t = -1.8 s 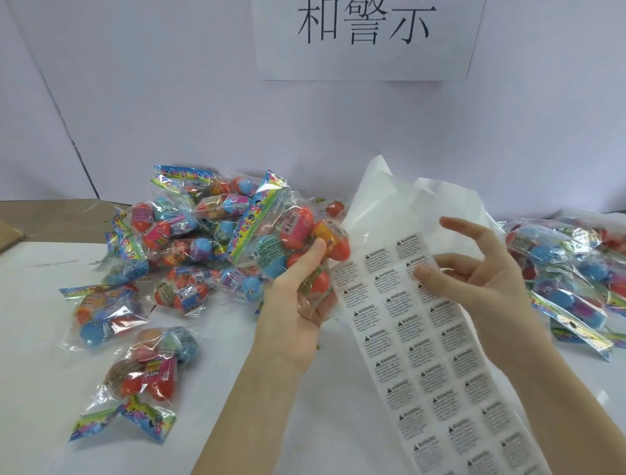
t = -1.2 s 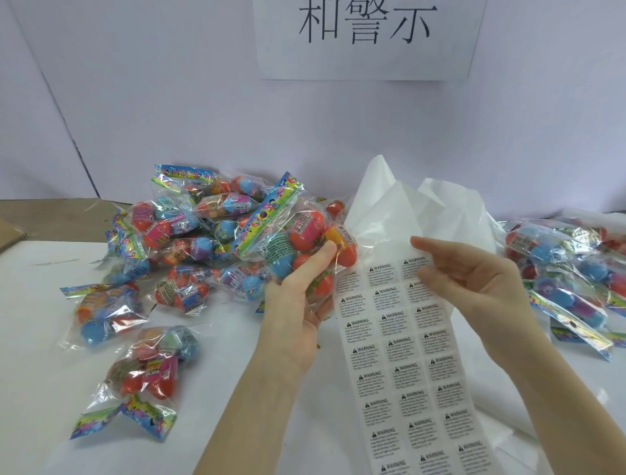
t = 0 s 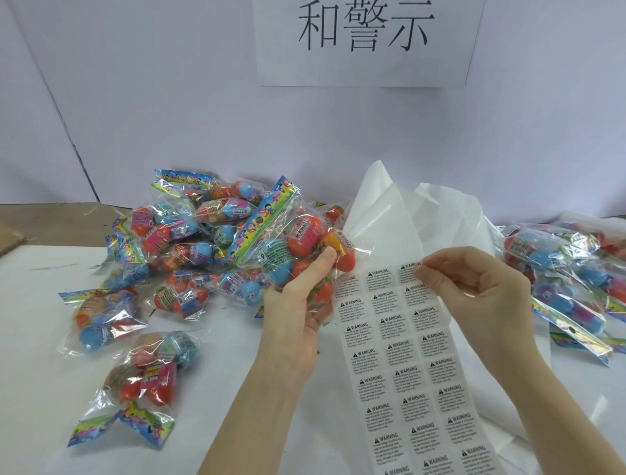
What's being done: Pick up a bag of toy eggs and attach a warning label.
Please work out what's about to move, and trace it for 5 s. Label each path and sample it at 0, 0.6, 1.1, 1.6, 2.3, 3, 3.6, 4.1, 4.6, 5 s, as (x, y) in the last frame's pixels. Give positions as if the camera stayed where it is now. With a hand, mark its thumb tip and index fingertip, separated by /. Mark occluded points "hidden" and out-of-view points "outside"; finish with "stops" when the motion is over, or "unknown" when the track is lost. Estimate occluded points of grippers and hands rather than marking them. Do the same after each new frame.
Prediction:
clear bag of toy eggs with colorful header: (295, 243) (296, 244) (286, 248) (276, 234) (323, 233) (337, 242) (342, 243) (334, 240) (319, 248) (334, 249)
long sheet of warning labels: (395, 325) (395, 327) (384, 327) (359, 343) (372, 356) stops
small white warning sticker: (411, 272) (411, 273) (397, 273) (399, 233) (432, 222) (439, 228) (438, 241) (444, 236) (418, 248) (397, 280)
left hand: (338, 259)/(327, 243) (338, 257)/(326, 241) (333, 257)/(315, 247) (335, 252)/(301, 245) (370, 275)/(367, 262) (383, 283)/(381, 271) (383, 298)/(386, 281) (376, 284)/(375, 282) (361, 278)/(354, 272) (386, 289)/(375, 278)
right hand: (411, 273)/(421, 264) (412, 271)/(421, 249) (401, 275)/(401, 272) (363, 301)/(409, 242) (391, 279)/(445, 232) (393, 274)/(448, 237) (418, 282)/(440, 235) (399, 281)/(449, 233) (423, 271)/(431, 259) (374, 287)/(400, 273)

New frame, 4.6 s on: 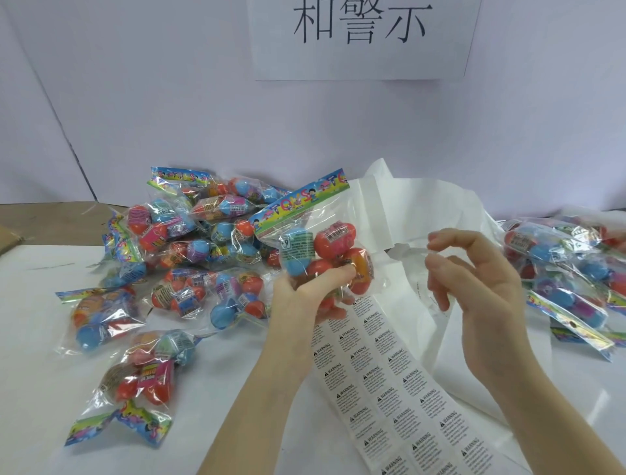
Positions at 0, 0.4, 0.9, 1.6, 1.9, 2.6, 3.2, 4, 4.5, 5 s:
clear bag of toy eggs with colorful header: (316, 245) (331, 245) (333, 241) (327, 242) (323, 239) (336, 246) (338, 245) (350, 251) (341, 247) (342, 252)
small white warning sticker: (416, 243) (394, 276) (391, 278) (382, 274) (377, 262) (383, 282) (382, 282) (389, 284) (382, 283) (381, 290)
left hand: (358, 274)/(351, 269) (384, 285)/(373, 274) (392, 280)/(380, 263) (379, 276)/(372, 267) (381, 275)/(381, 256) (393, 296)/(388, 267) (395, 298)/(387, 268) (390, 304)/(377, 292) (390, 293)/(379, 281) (387, 281)/(378, 278)
right hand: (421, 267)/(428, 255) (371, 283)/(397, 269) (371, 286)/(388, 270) (396, 271)/(385, 244) (390, 272)/(380, 247) (398, 262)/(370, 292) (394, 272)/(372, 291) (381, 292)/(367, 309) (394, 273)/(369, 286) (392, 269)/(368, 292)

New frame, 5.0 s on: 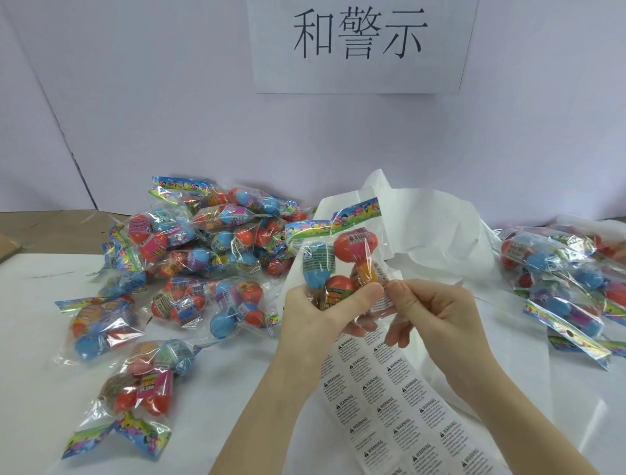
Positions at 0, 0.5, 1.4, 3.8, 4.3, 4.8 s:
clear bag of toy eggs with colorful header: (341, 262) (337, 260) (355, 270) hidden hidden hidden
clear bag of toy eggs with bent header: (133, 394) (133, 394) (133, 394) (327, 364) (385, 274) (385, 301)
left hand: (386, 292)/(377, 288) (386, 285)/(375, 286) (349, 257)/(363, 285) (308, 301)/(325, 251) (396, 290)/(384, 282) (394, 311)/(389, 305)
right hand: (390, 279)/(367, 302) (388, 279)/(366, 307) (368, 320)/(359, 298) (351, 349)/(322, 293) (376, 308)/(374, 281) (393, 281)/(382, 290)

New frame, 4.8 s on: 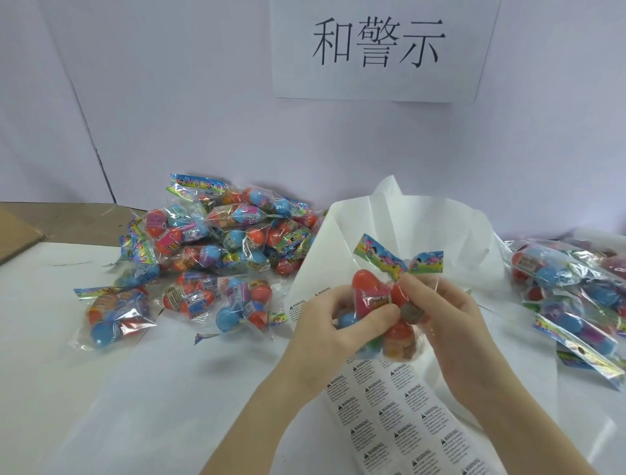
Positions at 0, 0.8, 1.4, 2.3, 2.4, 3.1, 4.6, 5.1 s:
clear bag of toy eggs with bent header: (391, 301) (378, 288) (363, 275) (373, 257) (374, 255) (375, 257) (388, 241) (276, 246)
long sheet of warning labels: (372, 372) (372, 372) (372, 372) (372, 372) (372, 372) (372, 372) (372, 372) (352, 355)
left hand: (400, 314)/(395, 308) (403, 324)/(393, 302) (338, 265)/(363, 288) (361, 280)/(346, 273) (359, 279)/(347, 272) (340, 269)/(346, 280) (367, 269)/(326, 248) (315, 258)/(305, 246)
right hand: (400, 285)/(389, 294) (389, 284)/(377, 282) (374, 304)/(367, 281) (397, 291)/(426, 263) (399, 291)/(426, 263) (404, 289)/(427, 273) (411, 280)/(419, 261) (362, 311)/(372, 280)

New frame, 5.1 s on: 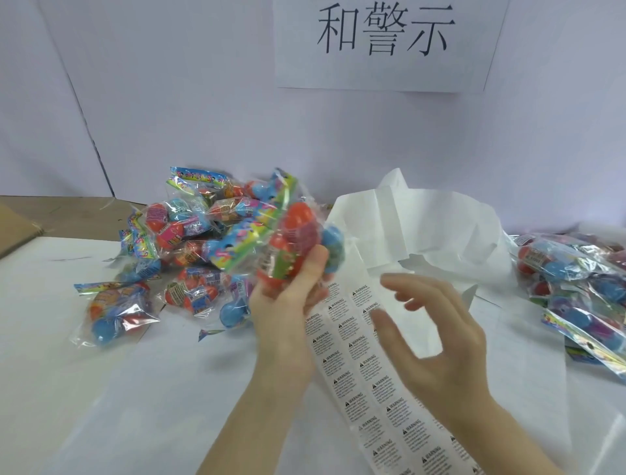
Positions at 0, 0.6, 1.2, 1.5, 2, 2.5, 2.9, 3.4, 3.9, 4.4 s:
clear bag of toy eggs with bent header: (286, 240) (281, 242) (321, 247) (304, 245) (303, 243) (311, 246) (318, 250) (331, 255) (336, 257) (341, 257)
long sheet of warning labels: (365, 353) (358, 341) (377, 345) (377, 343) (384, 344) (385, 343) (382, 347) stops
small white warning sticker: hidden (356, 310) (377, 303) (378, 295) (381, 297) (380, 298) (381, 308) hidden hidden hidden
left hand: (323, 253)/(311, 240) (302, 240)/(307, 235) (361, 261)/(363, 258) (340, 250)/(357, 261) (322, 251)/(359, 257) (329, 252)/(361, 258) (341, 263)/(373, 263) (371, 274)/(378, 264) (376, 281)/(385, 265) (377, 288)/(384, 267)
right hand: (371, 306)/(382, 275) (366, 306)/(377, 286) (381, 308)/(379, 281) (366, 305)/(366, 287) (372, 302)/(373, 295) (385, 289)/(376, 278) (381, 303)/(367, 292) (390, 300)/(381, 298) (390, 301)/(387, 294) (394, 311)/(385, 288)

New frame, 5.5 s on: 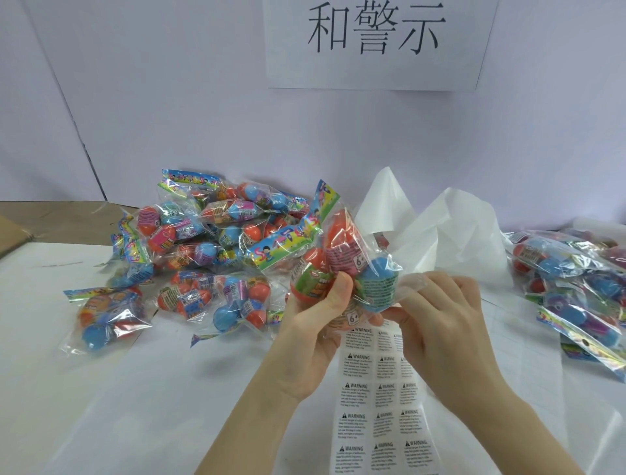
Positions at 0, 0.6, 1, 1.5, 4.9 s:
clear bag of toy eggs with bent header: (333, 260) (311, 252) (319, 252) (328, 257) (363, 261)
long sheet of warning labels: (379, 351) (376, 349) (369, 336) (375, 341) (375, 341)
left hand: (371, 291)/(378, 272) (344, 263)/(359, 267) (354, 269)/(358, 270) (368, 277)/(372, 259) (386, 293)/(385, 283)
right hand: (388, 296)/(382, 294) (379, 310)/(381, 303) (382, 303)/(422, 282) (402, 297)/(451, 269) (402, 309)/(382, 291)

